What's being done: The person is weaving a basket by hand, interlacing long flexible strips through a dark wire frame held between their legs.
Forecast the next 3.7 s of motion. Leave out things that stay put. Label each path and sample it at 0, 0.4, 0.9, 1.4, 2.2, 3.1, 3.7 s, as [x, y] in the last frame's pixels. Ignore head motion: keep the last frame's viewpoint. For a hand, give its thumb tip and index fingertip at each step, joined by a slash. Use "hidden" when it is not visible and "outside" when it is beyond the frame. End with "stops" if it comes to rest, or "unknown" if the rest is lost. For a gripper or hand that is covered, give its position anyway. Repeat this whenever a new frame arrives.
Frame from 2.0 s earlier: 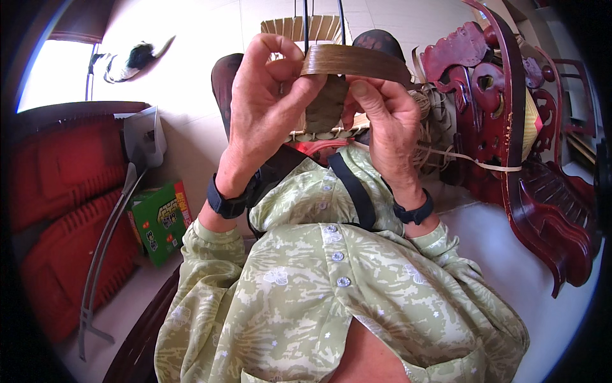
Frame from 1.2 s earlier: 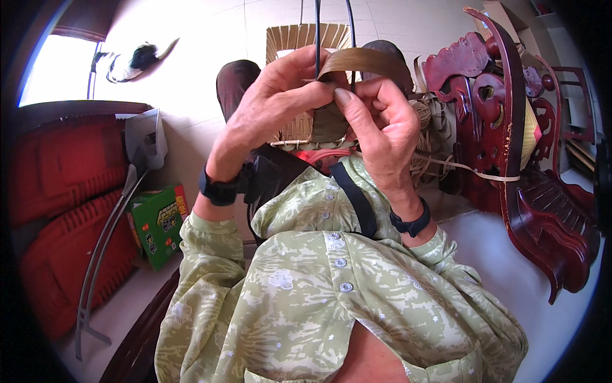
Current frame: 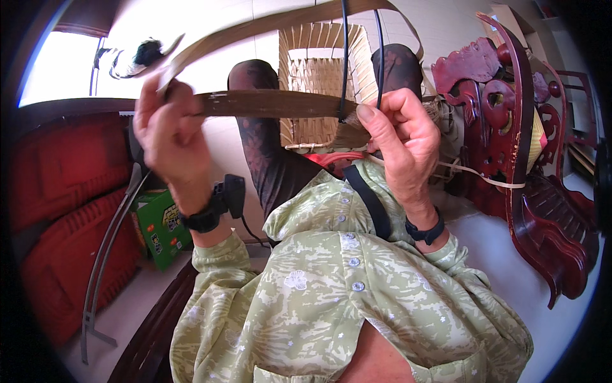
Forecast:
long brown weaving strip: [258, 103] [208, 142] [326, 16] [57, 147] [288, 110] [270, 173] [262, 172]
woven basket with dark wire frame: [325, 88] [327, 82] [335, 84] [351, 79] [337, 90] [342, 99] [347, 106]
left hand: [169, 107]/[168, 72] [94, 251]/[99, 230] [270, 17]/outside [65, 174]/[69, 181] [244, 125]/[243, 116] [316, 120]/[307, 135] [313, 114]/[310, 130]
right hand: [364, 111]/[372, 117] [365, 114]/[373, 120] [368, 116]/[376, 126] [368, 115]/[375, 124] [369, 114]/[378, 125] [370, 133]/[371, 125] [386, 120]/[375, 116]

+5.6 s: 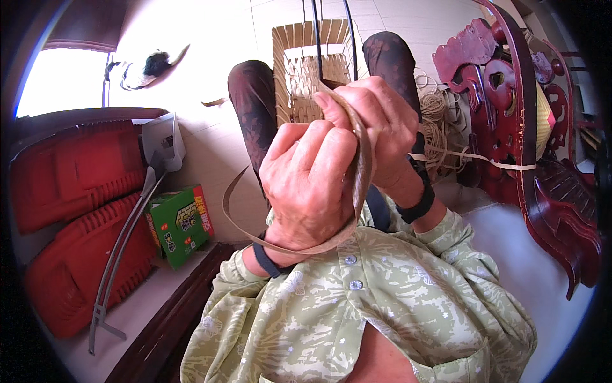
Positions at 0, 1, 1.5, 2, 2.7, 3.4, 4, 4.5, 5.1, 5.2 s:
long brown weaving strip: [361, 177] [312, 120] [305, 25] [403, 50] [319, 46] [330, 39] [460, 45] [374, 3] [379, 69] [381, 62]
woven basket with dark wire frame: [314, 81] [310, 58] [335, 70] [331, 64] [333, 68] [326, 63] [319, 67] [314, 61] stops
left hand: [352, 146]/[342, 148] [332, 73]/[327, 71] [339, 72]/[344, 66] [345, 82]/[345, 79] [342, 81]/[342, 82] [345, 80]/[343, 83] [345, 79]/[344, 82] [344, 82]/[343, 85] stops
right hand: [329, 103]/[337, 98] [371, 43]/[359, 37] [367, 56]/[336, 43] [537, 57]/[513, 56] [430, 60]/[427, 23] [464, 41]/[454, 29] [522, 77]/[525, 81] [359, 64]/[356, 73] [369, 11]/[376, 6] [400, 10]/[406, 17]

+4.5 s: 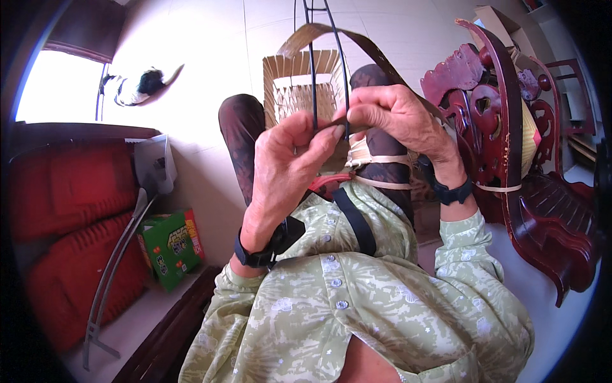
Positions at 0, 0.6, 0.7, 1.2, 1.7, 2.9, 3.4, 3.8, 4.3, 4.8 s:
long brown weaving strip: [368, 48] [369, 113] [372, 108] [368, 120] [324, 168] [337, 131] [350, 120] [357, 87] [338, 38] [262, 107]
woven basket with dark wire frame: [308, 107] [309, 106] [306, 109] [311, 115] [296, 118] [308, 124] [307, 132] [309, 138] [296, 127] [293, 122]
left hand: [336, 129]/[334, 131] [339, 132]/[334, 135] [338, 131]/[334, 134] [340, 131]/[341, 126] [329, 149]/[330, 124] [294, 139]/[297, 129] [308, 125]/[299, 116] [329, 109]/[330, 102] [293, 91]/[317, 95] [226, 85]/[225, 69]
right hand: [350, 113]/[347, 118] [362, 51]/[368, 44] [392, 47]/[397, 54] [388, 128]/[396, 119] [336, 179]/[343, 186] [352, 132]/[344, 120] [340, 126]/[342, 126] [337, 128]/[345, 137] [331, 125]/[345, 134] [330, 122]/[346, 133]

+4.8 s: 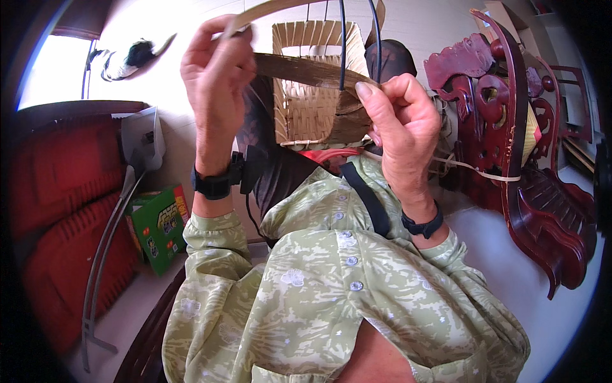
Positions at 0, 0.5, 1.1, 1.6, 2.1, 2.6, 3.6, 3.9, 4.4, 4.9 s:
long brown weaving strip: [287, 68] [162, 133] [309, 65] outside [228, 30] [349, 21] [263, 91] [260, 89] [271, 82] [283, 84]
woven basket with dark wire frame: [320, 88] [322, 78] [325, 98] [326, 105] [323, 89] [331, 81] [321, 93] [316, 85] [340, 100] [351, 104]
left hand: [243, 40]/[242, 23] [58, 189]/[65, 184] [314, 23]/outside [270, 7]/[279, 5] [132, 102]/[129, 104] [270, 22]/[277, 13] [347, 113]/[340, 105] [353, 103]/[337, 110] [345, 85]/[348, 82] [323, 59]/[349, 69]
right hand: [363, 92]/[379, 106] [364, 93]/[377, 107] [372, 86]/[382, 102] [373, 84]/[382, 100] [368, 86]/[378, 104] [372, 90]/[380, 105] [374, 80]/[380, 95] [375, 75]/[383, 92] [370, 76]/[375, 92] [373, 79]/[382, 100]

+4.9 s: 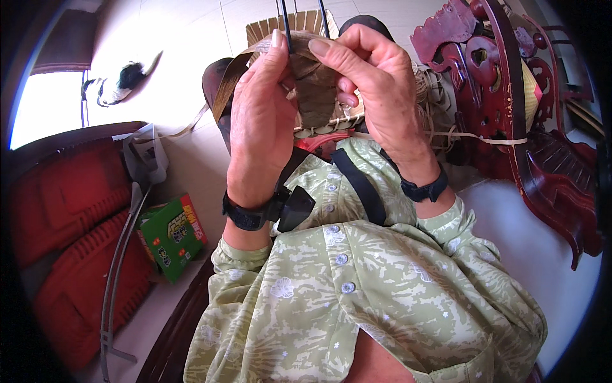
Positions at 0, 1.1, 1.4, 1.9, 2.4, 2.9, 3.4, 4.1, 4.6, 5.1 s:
long brown weaving strip: [234, 72] [231, 67] [219, 74] [215, 77] [229, 23] outside outside [298, 12] [376, 30] [245, 24]
woven basket with dark wire frame: [306, 77] [297, 72] [290, 77] [289, 77] [308, 123] [296, 73] [298, 67] [309, 55] [305, 49] [312, 69]
left hand: [270, 40]/[300, 44] [267, 58]/[280, 69] [256, 61]/[271, 74] [253, 60]/[274, 73] [325, 18]/[306, 14] [288, 7]/[298, 14] [298, 26]/[298, 38] [317, 38]/[322, 40] [294, 48]/[302, 52] [307, 42]/[313, 48]
right hand: [320, 46]/[338, 66] [316, 99]/[327, 96] [317, 90]/[333, 94] [318, 63]/[331, 77] [294, 40]/[316, 23] [313, 1]/[322, 17] [318, 4]/[317, 9] [373, 8]/[339, 7] [547, 77]/[537, 86] [321, 11]/[303, 10]

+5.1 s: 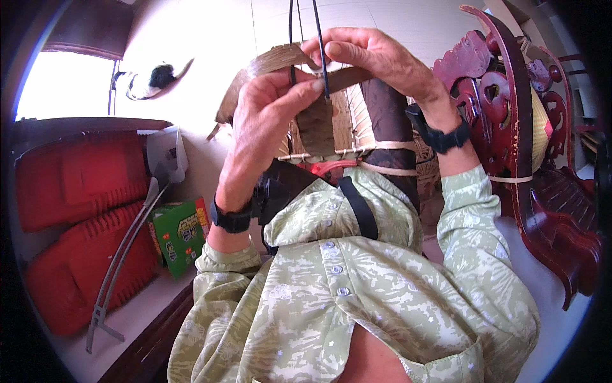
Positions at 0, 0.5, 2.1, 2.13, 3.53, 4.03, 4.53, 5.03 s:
long brown weaving strip: [268, 62] [272, 63] [421, 58] [433, 60] [358, 151] [318, 100] [329, 76] [332, 51]
woven basket with dark wire frame: [320, 107] [321, 110] [314, 103] [313, 103] [289, 87] [288, 106] [306, 105] [306, 110]
left hand: [318, 84]/[324, 89] [327, 88]/[334, 87] [320, 89]/[326, 89] [321, 88]/[325, 89] [325, 100]/[324, 87] [293, 86]/[290, 69] [281, 83]/[286, 67] [302, 66]/[295, 66]
right hand: [331, 57]/[319, 51] [336, 67]/[320, 55] [470, 69]/[473, 71] [486, 76]/[490, 82] [316, 136]/[327, 142] [345, 167]/[334, 139] [342, 85]/[347, 93] [321, 78]/[324, 83]

